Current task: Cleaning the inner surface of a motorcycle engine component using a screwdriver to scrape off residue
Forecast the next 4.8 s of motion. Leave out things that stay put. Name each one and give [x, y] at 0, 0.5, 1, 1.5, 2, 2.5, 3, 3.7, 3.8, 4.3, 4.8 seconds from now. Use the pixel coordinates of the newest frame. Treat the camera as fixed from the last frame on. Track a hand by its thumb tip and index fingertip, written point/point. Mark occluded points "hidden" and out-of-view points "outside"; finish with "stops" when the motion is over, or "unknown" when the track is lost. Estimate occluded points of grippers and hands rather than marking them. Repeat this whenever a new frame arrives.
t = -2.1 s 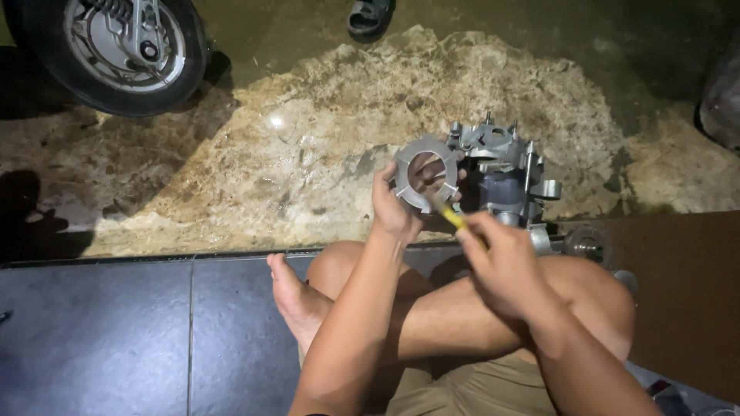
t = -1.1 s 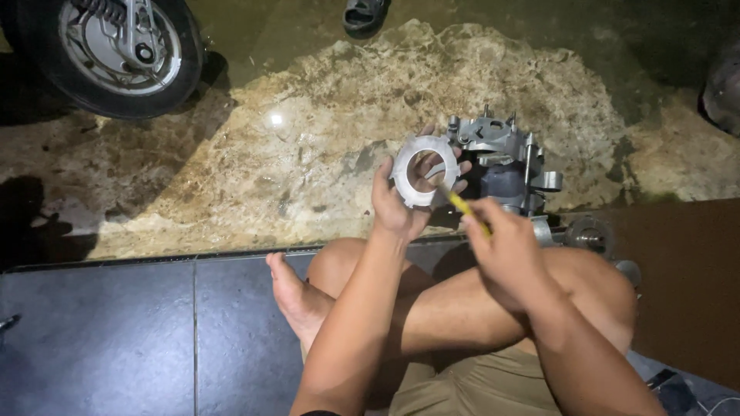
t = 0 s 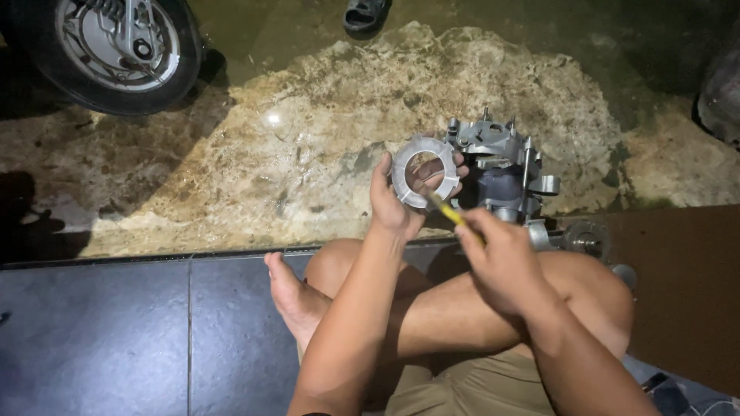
yellow-handled scraping tool: [454, 216] [456, 214] [470, 197] [446, 214] [434, 218] [433, 221] [443, 214] [441, 220] [460, 200] [462, 211] [443, 220]
left hand: [387, 153]/[434, 142] [386, 148]/[429, 142] [384, 152]/[426, 141] [372, 169]/[408, 127] [376, 171]/[402, 134] [378, 176]/[401, 130] [384, 167]/[407, 129] [376, 157]/[418, 132] [378, 160]/[416, 132] [379, 157]/[418, 142] [382, 153]/[423, 145]
right hand: [461, 231]/[459, 219] [467, 227]/[464, 217] [472, 216]/[469, 206] [452, 228]/[450, 218] [444, 232]/[442, 222] [441, 234]/[438, 224] [445, 227]/[445, 217] [449, 233]/[447, 223] [461, 223]/[460, 213] [463, 228]/[462, 216] [453, 234]/[452, 224]

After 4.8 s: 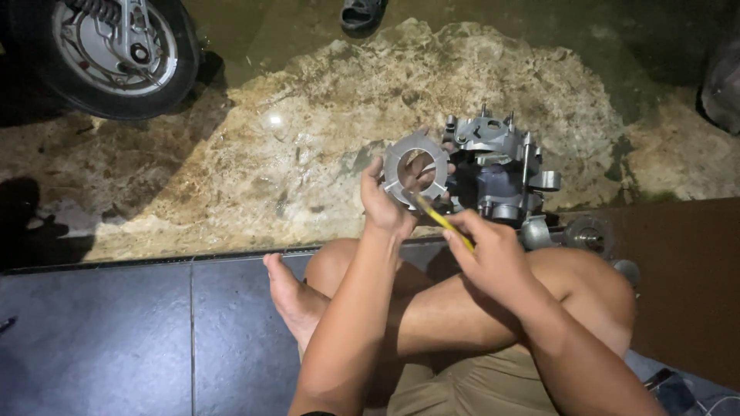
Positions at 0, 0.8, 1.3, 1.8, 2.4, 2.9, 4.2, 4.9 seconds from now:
yellow-handled scraping tool: [439, 218] [447, 216] [451, 205] [453, 206] [453, 209] [450, 208] [447, 212] [439, 199]
left hand: [376, 153]/[416, 143] [375, 153]/[416, 145] [374, 150]/[416, 129] [371, 150]/[415, 126] [372, 149]/[410, 140] [375, 148]/[416, 132] [368, 148]/[406, 133] [372, 153]/[413, 126]
right hand: [450, 233]/[449, 223] [458, 229]/[455, 216] [456, 219]/[453, 210] [455, 219]/[455, 210] [455, 220]/[454, 211] [454, 220]/[453, 212] [451, 221]/[449, 213] [446, 218]/[438, 204]

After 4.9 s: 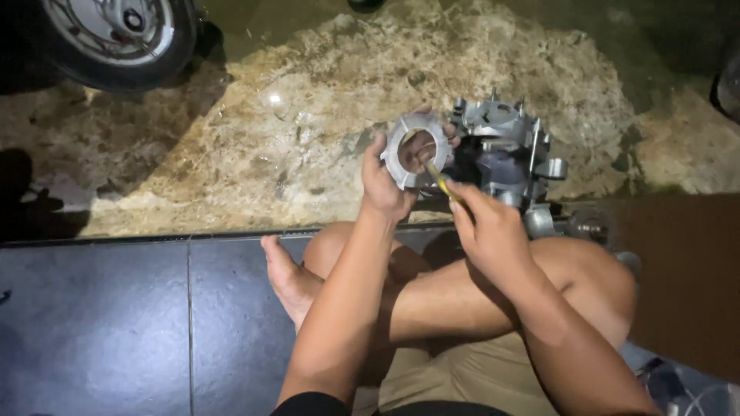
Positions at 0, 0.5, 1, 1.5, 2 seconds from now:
silver metal clutch ring plate: [416, 150] [411, 154] [417, 152] [404, 140] [410, 151]
yellow-handled scraping tool: [444, 186] [442, 198] [444, 187] [470, 195] [444, 199]
left hand: [375, 135]/[420, 108] [377, 137]/[423, 111] [379, 136]/[424, 109] [363, 131]/[405, 104] [381, 134]/[424, 111]
right hand: [451, 206]/[443, 191] [452, 212]/[443, 197] [452, 203]/[442, 188] [478, 215]/[469, 199] [456, 215]/[449, 193]

